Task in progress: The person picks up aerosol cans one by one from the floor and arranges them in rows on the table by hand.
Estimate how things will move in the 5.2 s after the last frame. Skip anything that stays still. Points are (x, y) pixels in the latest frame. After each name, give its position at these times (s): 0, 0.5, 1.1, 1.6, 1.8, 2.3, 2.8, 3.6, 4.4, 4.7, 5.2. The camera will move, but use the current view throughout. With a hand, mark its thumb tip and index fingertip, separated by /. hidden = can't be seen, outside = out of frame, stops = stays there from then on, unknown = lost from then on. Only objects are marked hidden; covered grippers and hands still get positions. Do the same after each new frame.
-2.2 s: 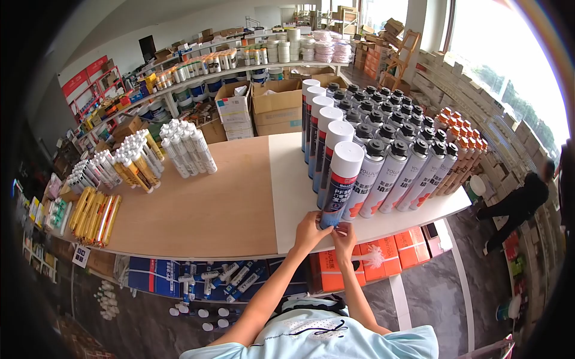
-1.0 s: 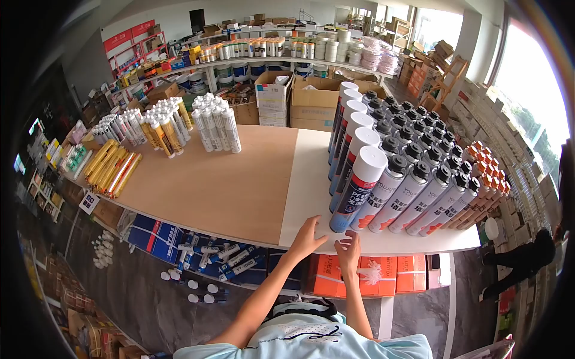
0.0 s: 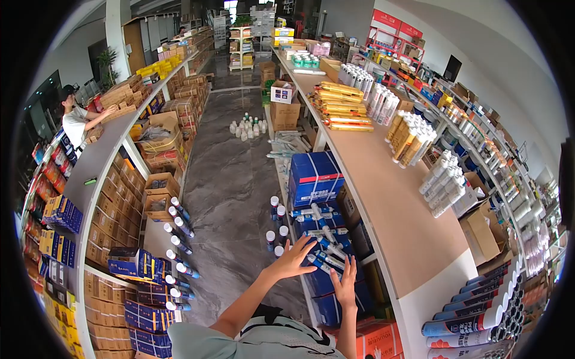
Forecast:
blue aerosol can with white cap: (271, 242) (271, 242) (271, 242) (271, 242) (271, 242) (271, 242) (271, 242) (270, 241) (264, 225) (271, 223) (276, 207)
left hand: (315, 270)/(316, 242) (258, 237)/(259, 213) (257, 219)/(252, 203) (266, 220)/(260, 206) (265, 224)/(260, 211) (264, 228)/(262, 216) (266, 241)/(263, 228) (272, 239)/(268, 231) (268, 223)/(260, 215) (269, 205)/(262, 194) (271, 186)/(264, 170)
right hand: (332, 271)/(347, 258) (279, 236)/(295, 227) (269, 214)/(278, 203) (275, 215)/(280, 205) (275, 222)/(282, 215) (270, 228)/(275, 222) (272, 240)/(276, 239) (271, 242)/(275, 241) (280, 241)/(278, 242) (280, 230)/(279, 231) (292, 218)/(285, 222)

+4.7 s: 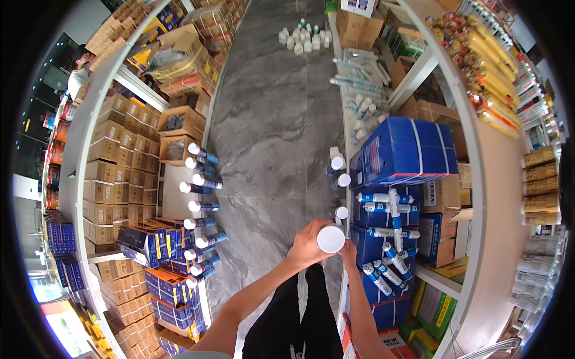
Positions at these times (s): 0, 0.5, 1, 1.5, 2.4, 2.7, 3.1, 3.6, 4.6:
blue aerosol can with white cap: (331, 239) (353, 277) (378, 346) outside outside outside hidden outside hidden
left hand: (338, 248)/(330, 223) (361, 340)/(363, 315) outside unknown
right hand: (341, 242)/(338, 239) (368, 262)/(355, 261) (390, 312)/(370, 299) outside/(401, 353) outside outside outside outside outside

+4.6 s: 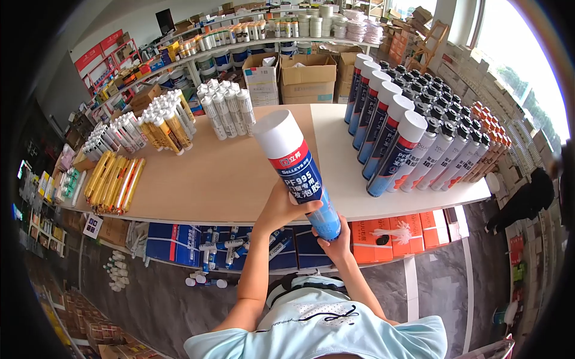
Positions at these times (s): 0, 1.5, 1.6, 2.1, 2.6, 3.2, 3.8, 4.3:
blue aerosol can with white cap: (300, 177) (348, 154) (346, 154) (338, 128) (337, 103) (337, 91) (342, 87) (342, 86)
left hand: (322, 206)/(310, 174) (347, 194)/(335, 174) (343, 197)/(334, 178) (338, 168)/(329, 153) (338, 139)/(329, 127) (338, 123)/(330, 113) (341, 119)/(335, 108) (342, 118)/(336, 107)
right hand: (339, 212)/(321, 214) (335, 198)/(349, 183) (337, 197)/(348, 180) (334, 170)/(342, 154) (331, 147)/(337, 142) (336, 148)/(336, 144) stops

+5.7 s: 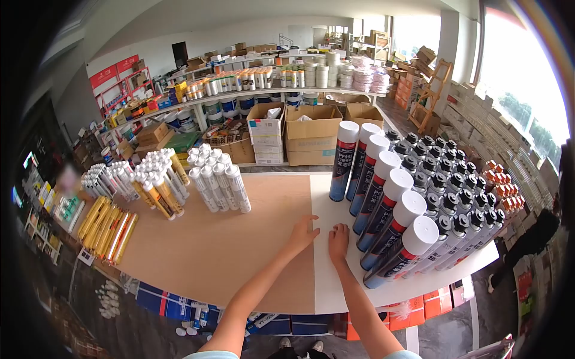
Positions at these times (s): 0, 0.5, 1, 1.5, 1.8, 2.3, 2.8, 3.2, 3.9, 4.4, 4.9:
blue aerosol can with white cap: hidden hidden hidden (233, 352) (233, 352) (233, 352) (233, 352) (232, 352) outside outside outside
left hand: (319, 232)/(313, 215) (270, 302)/(266, 289) (213, 352)/(204, 345) outside outside outside (231, 358)/(223, 356) (237, 354)/(226, 350) (230, 358)/(221, 357) outside outside
right hand: (334, 232)/(335, 229) (298, 262)/(303, 242) (251, 327)/(245, 317) outside outside outside/(229, 356) (244, 356)/(241, 351) (240, 356)/(236, 348) outside/(234, 355) outside outside

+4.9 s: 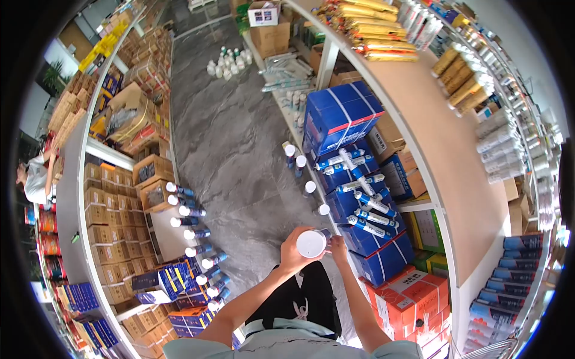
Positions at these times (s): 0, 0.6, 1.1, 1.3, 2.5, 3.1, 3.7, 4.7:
blue aerosol can with white cap: (314, 241) (371, 261) (445, 280) (466, 289) (513, 288) (517, 300) (532, 294) (535, 260)
left hand: (323, 249)/(313, 230) (379, 288)/(384, 252) (462, 287)/(462, 261) (474, 268)/(470, 250) (521, 246)/(515, 238) (512, 297)/(523, 265) (522, 288)/(530, 271) (531, 259)/(537, 245)
right hand: (329, 241)/(331, 236) (371, 254)/(355, 247) (407, 286)/(395, 282) (433, 306)/(425, 301) (468, 317)/(462, 304) (464, 304)/(455, 305) (476, 281)/(469, 268) (474, 282)/(471, 282)

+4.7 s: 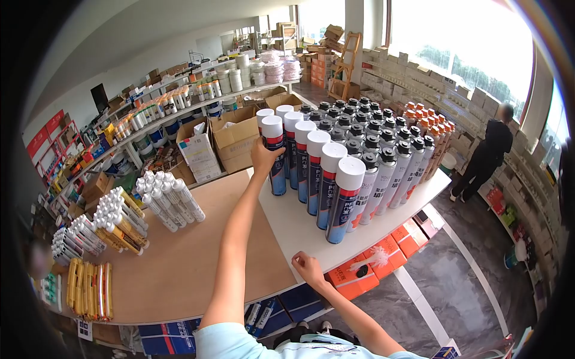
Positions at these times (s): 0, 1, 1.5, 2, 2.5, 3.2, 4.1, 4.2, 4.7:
left hand: (283, 149)/(267, 141) (285, 149)/(266, 139) (284, 173)/(268, 158) (285, 172)/(272, 159) (289, 189)/(272, 172) (238, 312)/(226, 303) outside outside outside
right hand: (294, 260)/(296, 260) (297, 260)/(299, 259) (297, 262)/(299, 261) (298, 261)/(301, 261) (298, 262)/(301, 261) (260, 309)/(255, 295) outside outside outside

